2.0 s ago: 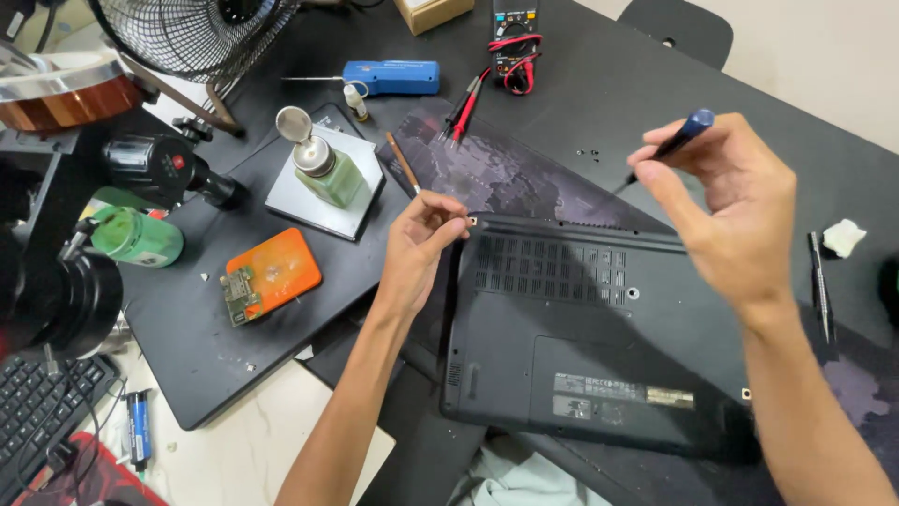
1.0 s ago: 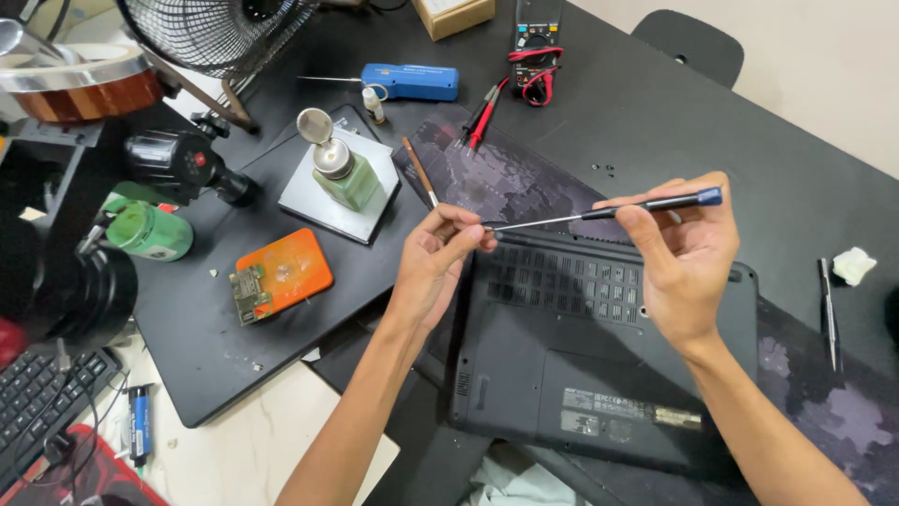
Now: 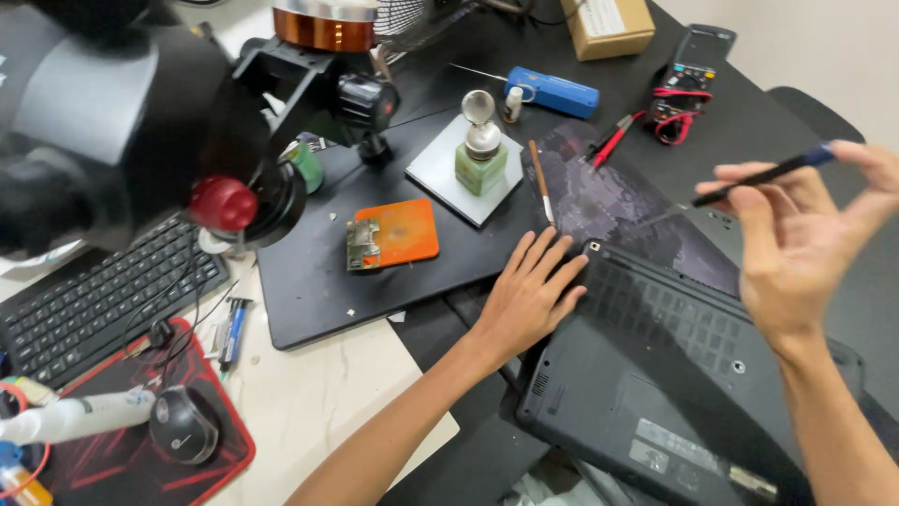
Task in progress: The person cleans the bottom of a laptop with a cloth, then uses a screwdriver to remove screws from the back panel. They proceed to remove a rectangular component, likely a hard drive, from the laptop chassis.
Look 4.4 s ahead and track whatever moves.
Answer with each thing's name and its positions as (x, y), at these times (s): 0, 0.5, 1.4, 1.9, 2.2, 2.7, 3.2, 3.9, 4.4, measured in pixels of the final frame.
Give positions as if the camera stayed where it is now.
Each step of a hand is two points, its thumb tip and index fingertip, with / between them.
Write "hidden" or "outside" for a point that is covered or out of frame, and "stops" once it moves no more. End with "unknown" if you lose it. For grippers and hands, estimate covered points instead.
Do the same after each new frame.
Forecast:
black precision screwdriver with blue cap: (737, 187) (661, 188) (654, 184) (643, 206) (651, 196) (655, 184) (644, 190) (652, 201) (641, 197)
left hand: (581, 292)/(582, 258) (580, 290)/(582, 256) (575, 287)/(577, 256) (648, 246)/(618, 206) (649, 215)/(629, 204) (647, 203)/(644, 194) (633, 208)/(636, 201) (633, 213)/(631, 211) (634, 213)/(640, 218)
right hand: (747, 184)/(798, 159) (663, 195)/(708, 156) (667, 181)/(708, 158) (653, 191)/(698, 165) (654, 192)/(695, 170) (666, 183)/(702, 169) (659, 187)/(688, 156) (657, 193)/(697, 169) (657, 190)/(689, 166)

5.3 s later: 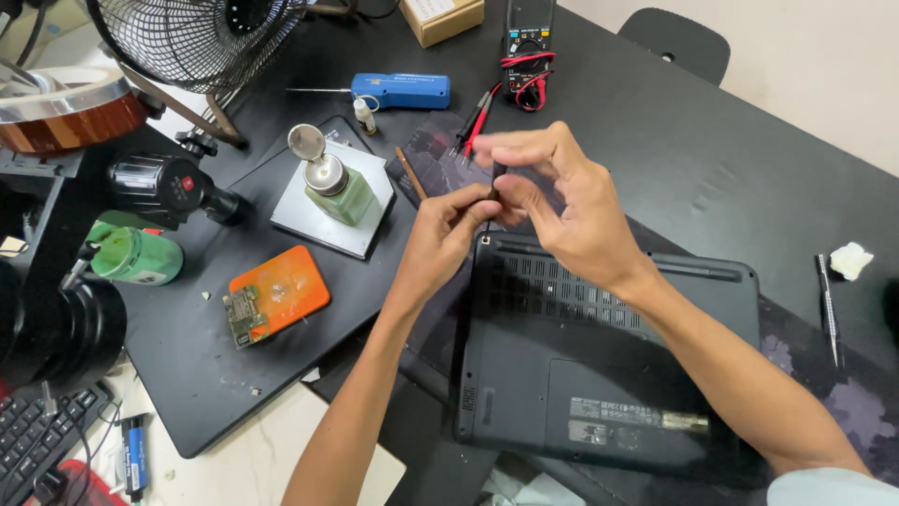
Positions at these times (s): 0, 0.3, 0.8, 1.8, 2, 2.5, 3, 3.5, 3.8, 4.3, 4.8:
black precision screwdriver with blue cap: (496, 187) (495, 190) (489, 187) (670, 212) (690, 219) (694, 223) (783, 222) outside outside outside (881, 239)
left hand: (498, 208)/(510, 196) (498, 208)/(510, 199) (495, 210)/(478, 211) (587, 254)/(592, 239) (585, 263)/(588, 250) (569, 269)/(568, 256) (618, 309)/(611, 256) (678, 324)/(676, 274) (769, 302)/(754, 263) (769, 296)/(740, 259) (765, 297)/(738, 259)
right hand: (501, 183)/(514, 154) (498, 186)/(509, 159) (490, 191)/(497, 165) (653, 219)/(744, 190) (682, 219)/(780, 197) (689, 221)/(788, 199) (782, 226)/(892, 207) outside outside outside outside

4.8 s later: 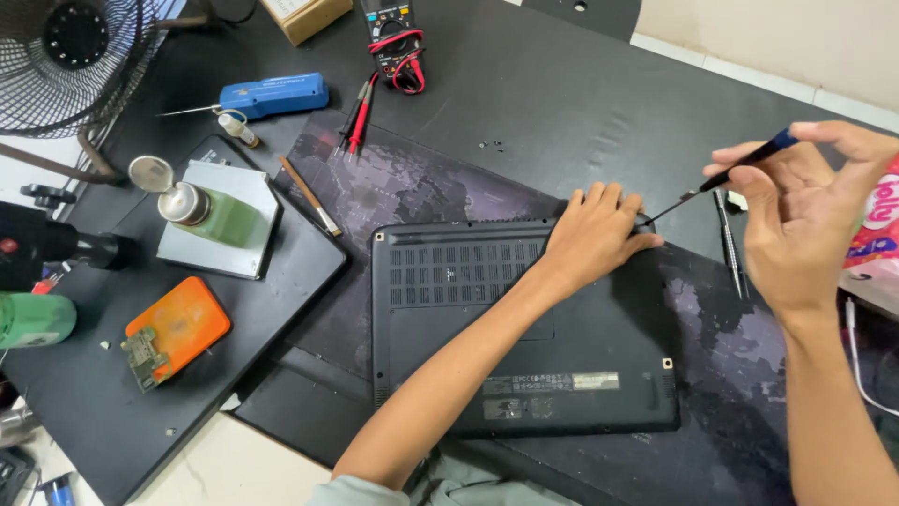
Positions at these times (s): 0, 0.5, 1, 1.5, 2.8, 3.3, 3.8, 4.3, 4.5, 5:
black precision screwdriver with blue cap: (728, 174) (732, 178) (756, 179) (770, 160) (489, 222) (497, 204) (497, 181) (482, 175) stops
left hand: (660, 244)/(633, 210) (664, 249)/(643, 216) (578, 199)/(573, 176) (472, 148)/(470, 147) (387, 245)/(399, 245) (407, 254)/(411, 227) (409, 244)/(422, 226) (413, 247)/(425, 230) (417, 248)/(427, 235) (421, 250)/(432, 238)
right hand: (746, 171)/(806, 145) (734, 175)/(802, 144) (758, 172)/(832, 143) (776, 161)/(872, 112) (500, 221)/(526, 208) (512, 200)/(546, 166) (512, 177)/(538, 156) (477, 169)/(503, 130) (474, 157)/(498, 128) (485, 166)/(503, 143)

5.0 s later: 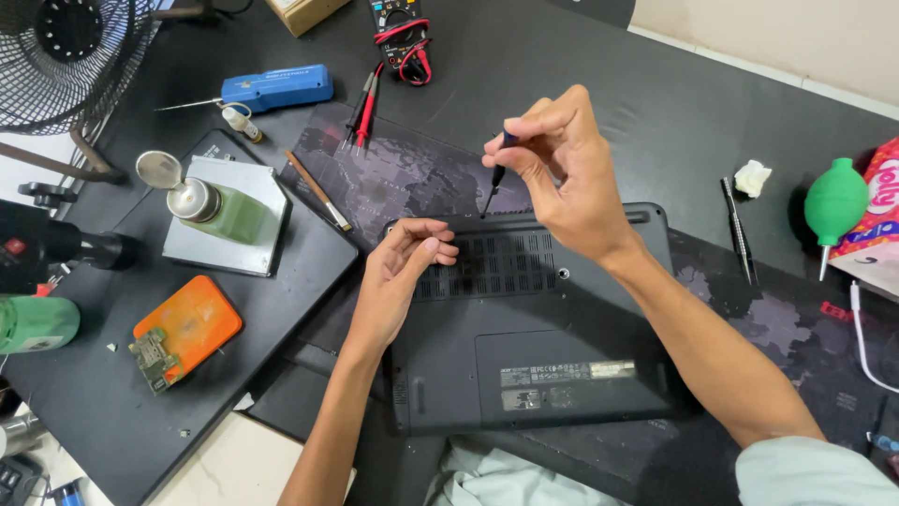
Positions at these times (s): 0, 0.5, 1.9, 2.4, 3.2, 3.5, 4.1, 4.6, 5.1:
black precision screwdriver with blue cap: (499, 170) (616, 102) (616, 145) (605, 153) (615, 157) (612, 163) (598, 166) (592, 157) (603, 129)
left hand: (433, 242)/(444, 229) (453, 213)/(456, 205) (484, 211)/(476, 201) (496, 223)/(489, 200) (528, 251)/(533, 225) (528, 258)/(535, 228) (524, 272)/(534, 240) (490, 354)/(498, 313) (516, 393)/(500, 327)
right hand: (500, 154)/(519, 130) (617, 96)/(680, 45) (628, 142)/(712, 105) (623, 148)/(698, 99) (602, 162)/(659, 115) (605, 155)/(657, 126) (612, 151)/(648, 120) (606, 146)/(620, 114) (623, 123)/(615, 121)

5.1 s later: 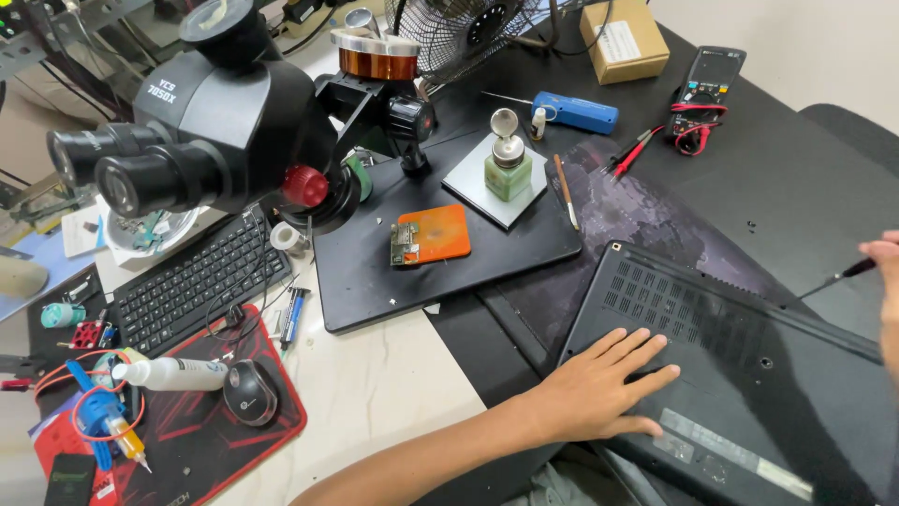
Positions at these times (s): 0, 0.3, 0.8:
black precision screwdriver with blue cap: (857, 268) (792, 245) (773, 307)
left hand: (658, 433)/(674, 369) (638, 478)/(681, 415) (653, 457)/(674, 434)
right hand: (885, 272)/(874, 268) (807, 244)/(810, 208) (747, 327)/(758, 292)

